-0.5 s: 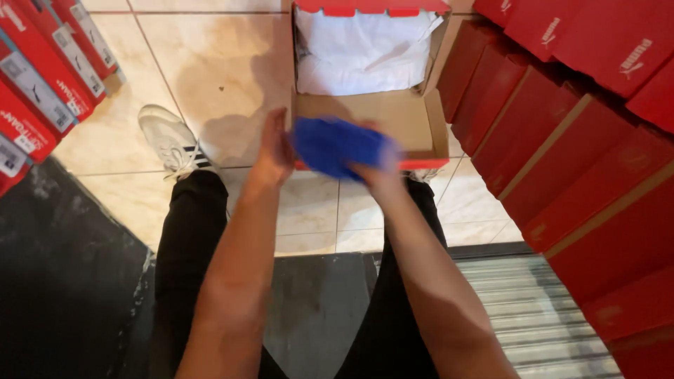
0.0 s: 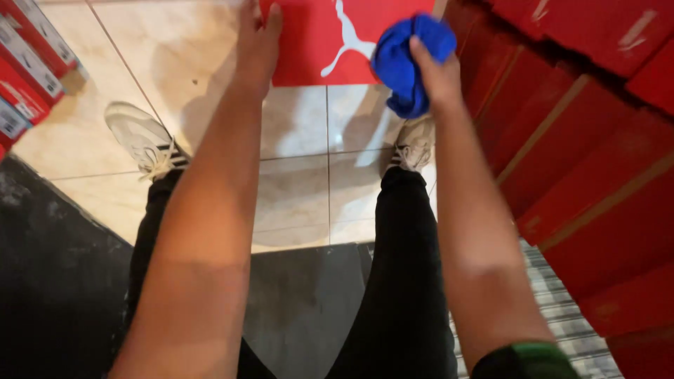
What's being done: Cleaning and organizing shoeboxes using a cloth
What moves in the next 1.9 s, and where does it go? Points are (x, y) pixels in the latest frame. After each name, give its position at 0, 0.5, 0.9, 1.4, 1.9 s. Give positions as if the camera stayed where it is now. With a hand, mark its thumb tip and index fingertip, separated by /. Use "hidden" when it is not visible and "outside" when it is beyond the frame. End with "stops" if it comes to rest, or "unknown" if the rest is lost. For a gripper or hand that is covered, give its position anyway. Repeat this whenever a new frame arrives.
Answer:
blue cloth: (409, 61) (416, 92) (284, 284) outside outside
red Puma shoebox: (348, 40) (363, 40) (83, 250) outside outside
left hand: (274, 12)/outside (271, 22)/(273, 8) outside outside outside
right hand: (416, 44)/(425, 39) (425, 71)/(425, 61) (260, 284)/(319, 203) outside outside

